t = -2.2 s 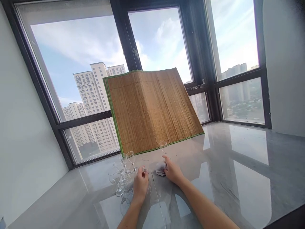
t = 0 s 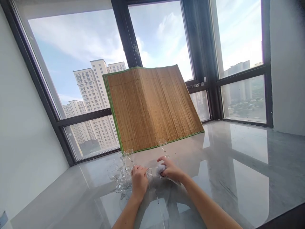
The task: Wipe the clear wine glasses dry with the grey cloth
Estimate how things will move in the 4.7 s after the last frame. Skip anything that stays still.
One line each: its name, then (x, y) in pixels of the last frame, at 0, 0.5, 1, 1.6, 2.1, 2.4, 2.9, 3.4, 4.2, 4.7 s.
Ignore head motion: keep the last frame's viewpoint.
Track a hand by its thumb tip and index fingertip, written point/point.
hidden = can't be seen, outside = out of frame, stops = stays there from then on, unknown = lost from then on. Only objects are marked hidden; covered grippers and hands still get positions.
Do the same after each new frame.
clear wine glass: (152, 172) (152, 167) (153, 168) (151, 165) (152, 166) (152, 166) (148, 168) (138, 162) (145, 163) (150, 164)
grey cloth: (161, 170) (160, 164) (160, 166) (157, 164) (157, 164) (159, 161) (159, 170) (157, 175) (159, 167) (155, 174)
left hand: (144, 173)/(149, 168) (146, 173)/(150, 169) (147, 174)/(151, 171) (146, 171)/(149, 171) (147, 172)/(150, 173) (148, 171)/(150, 173) (152, 168)/(152, 170) (147, 166)/(148, 168) (151, 171)/(152, 175) (156, 175)/(158, 171)
right hand: (163, 174)/(158, 162) (161, 166)/(160, 153) (161, 162)/(161, 153) (161, 170)/(156, 156) (162, 166)/(156, 154) (163, 162)/(161, 152) (160, 170)/(159, 158) (160, 177)/(153, 165) (163, 164)/(159, 154) (160, 172)/(154, 159)

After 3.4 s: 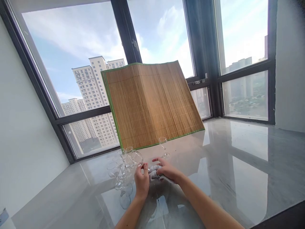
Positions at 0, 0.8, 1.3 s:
clear wine glass: (138, 160) (144, 160) (150, 162)
grey cloth: (156, 172) (158, 164) (154, 172)
left hand: (146, 163)/(147, 166) (150, 168)/(152, 172) (156, 172)/(158, 168)
right hand: (159, 174)/(153, 162) (162, 162)/(159, 152) (160, 170)/(153, 156)

